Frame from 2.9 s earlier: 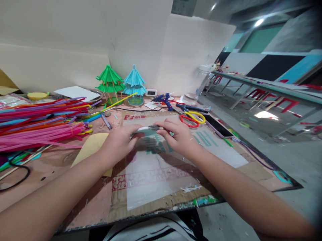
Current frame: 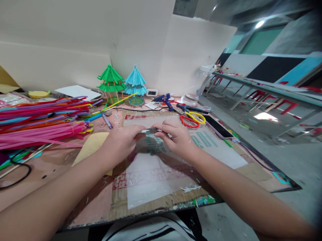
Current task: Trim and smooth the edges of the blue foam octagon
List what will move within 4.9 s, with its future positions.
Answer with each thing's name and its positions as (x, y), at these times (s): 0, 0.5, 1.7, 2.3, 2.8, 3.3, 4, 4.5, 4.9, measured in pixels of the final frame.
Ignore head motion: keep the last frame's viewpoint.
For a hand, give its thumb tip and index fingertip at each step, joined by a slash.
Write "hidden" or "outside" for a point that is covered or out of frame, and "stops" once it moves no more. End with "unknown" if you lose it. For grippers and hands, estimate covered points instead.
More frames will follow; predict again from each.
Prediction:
small craft knife: (155, 131) (159, 125) (157, 129) (155, 130) (157, 127) (162, 122) (159, 127) (157, 129) (160, 126)
right hand: (155, 134)/(151, 129) (159, 129)/(155, 124) (157, 132)/(153, 129) (155, 132)/(152, 129) (157, 131)/(153, 127) (161, 125)/(156, 121) (159, 129)/(153, 125) (157, 131)/(153, 127) (159, 129)/(155, 126)

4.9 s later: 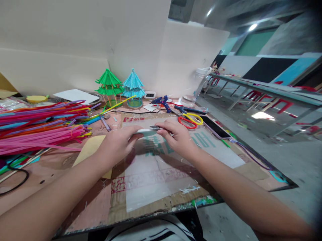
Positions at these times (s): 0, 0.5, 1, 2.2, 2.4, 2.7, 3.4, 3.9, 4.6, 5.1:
left hand: (138, 135)/(143, 131) (136, 137)/(142, 132) (136, 135)/(142, 132) (139, 136)/(144, 133) (144, 132)/(145, 131) (143, 131)/(144, 127) (139, 135)/(143, 133) stops
right hand: (157, 131)/(153, 128) (155, 133)/(151, 130) (154, 134)/(151, 129) (157, 129)/(152, 128) (157, 127)/(156, 125) (155, 132)/(156, 133) (156, 132)/(153, 128) stops

